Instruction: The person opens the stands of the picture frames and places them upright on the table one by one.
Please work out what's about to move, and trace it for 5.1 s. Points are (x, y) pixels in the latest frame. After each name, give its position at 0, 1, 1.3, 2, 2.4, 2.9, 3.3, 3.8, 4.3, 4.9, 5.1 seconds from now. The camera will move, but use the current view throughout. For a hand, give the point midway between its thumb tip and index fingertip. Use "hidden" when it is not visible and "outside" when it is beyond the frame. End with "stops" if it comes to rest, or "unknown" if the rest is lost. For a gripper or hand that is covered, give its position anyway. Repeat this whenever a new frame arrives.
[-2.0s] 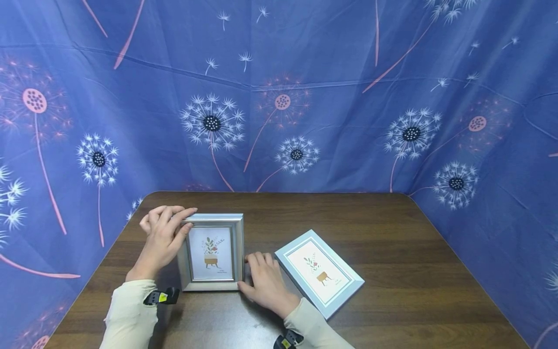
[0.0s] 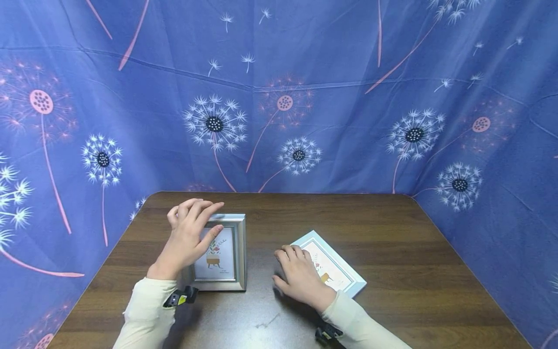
left hand: (225, 216) (253, 225) (263, 228) (279, 235) (286, 237) (297, 241) (302, 246) (299, 247) (302, 253) stops
right hand: (279, 268) (302, 262) (306, 259) (318, 253) (326, 251) (337, 250) (345, 250) (354, 248) (360, 249) stops

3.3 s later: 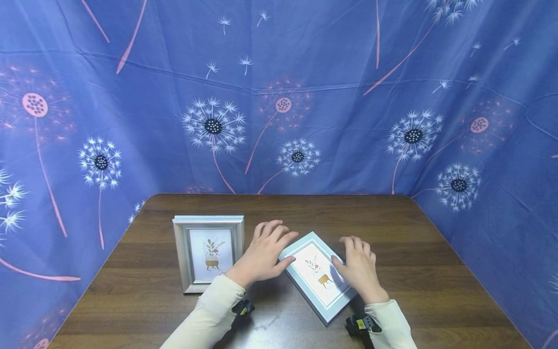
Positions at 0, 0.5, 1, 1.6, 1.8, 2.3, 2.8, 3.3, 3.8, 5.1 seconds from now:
left hand: (301, 248) (298, 249) (301, 254) (302, 255) (300, 253) (298, 251) (298, 254) (297, 255) (300, 252) (313, 239)
right hand: (344, 251) (353, 250) (359, 250) (361, 251) (361, 252) (371, 253) (376, 256) (383, 257) (388, 252) (387, 248)

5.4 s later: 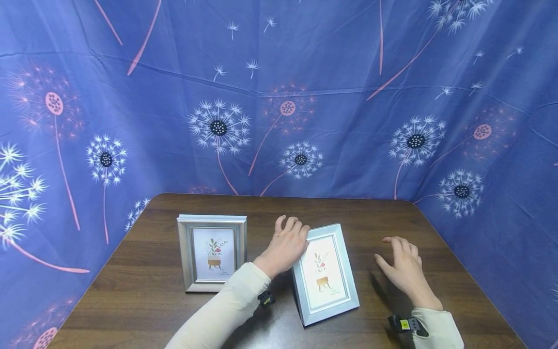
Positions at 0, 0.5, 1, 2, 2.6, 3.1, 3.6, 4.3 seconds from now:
light blue picture frame: (323, 273) (320, 273) (318, 270) (317, 263) (314, 256) (312, 254) stops
right hand: (389, 251) (389, 251) (391, 252) (387, 251) (385, 251) (381, 250) (376, 249) (367, 249)

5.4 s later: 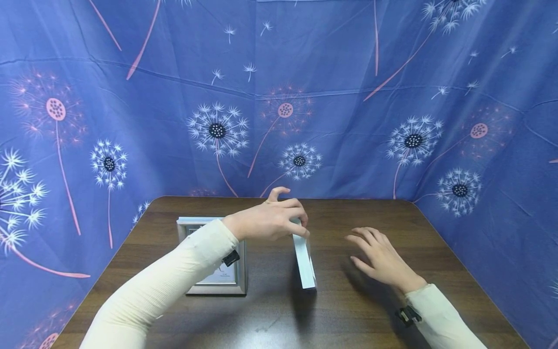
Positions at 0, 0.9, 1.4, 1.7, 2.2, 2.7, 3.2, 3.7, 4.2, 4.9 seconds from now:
right hand: (356, 249) (340, 247) (331, 246) (326, 245) (321, 243) (317, 242) (313, 244) (314, 245) (316, 247) (322, 245)

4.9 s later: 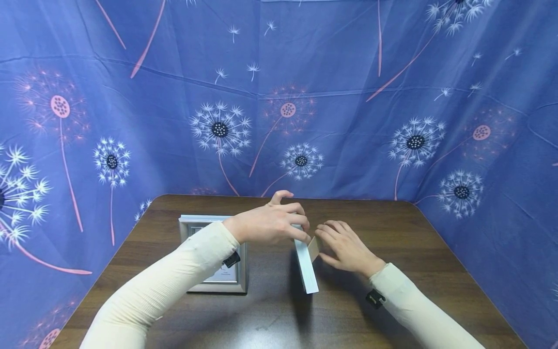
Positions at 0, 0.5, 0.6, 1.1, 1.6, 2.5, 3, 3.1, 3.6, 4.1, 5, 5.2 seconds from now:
light blue picture frame: (303, 259) (303, 259) (303, 259) (304, 259) (304, 260) (303, 258) (302, 258) (303, 258) (305, 255) (307, 252) stops
left hand: (306, 244) (306, 245) (306, 245) (306, 243) (306, 243) (305, 241) (306, 238) (306, 238) (306, 234) (311, 228) stops
right hand: (323, 245) (328, 245) (328, 244) (329, 243) (330, 242) (339, 239) (349, 239) (351, 239) (360, 239) (370, 239) (376, 242) (376, 242)

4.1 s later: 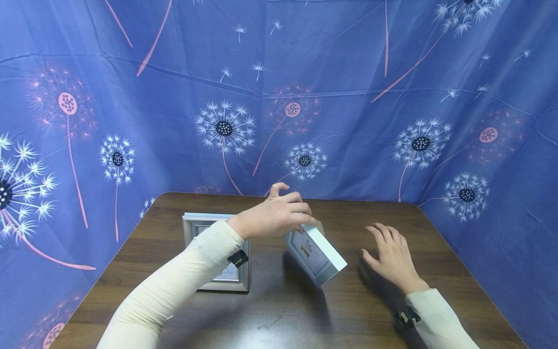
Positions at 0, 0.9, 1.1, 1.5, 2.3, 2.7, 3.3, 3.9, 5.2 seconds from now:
light blue picture frame: (310, 252) (314, 251) (314, 251) (313, 248) (316, 244) (315, 240) stops
left hand: (314, 229) (318, 228) (318, 229) (318, 226) (320, 221) (319, 218) (317, 213) stops
right hand: (373, 241) (380, 243) (380, 244) (382, 244) (381, 246) (379, 246) (378, 248) (369, 253) (348, 258)

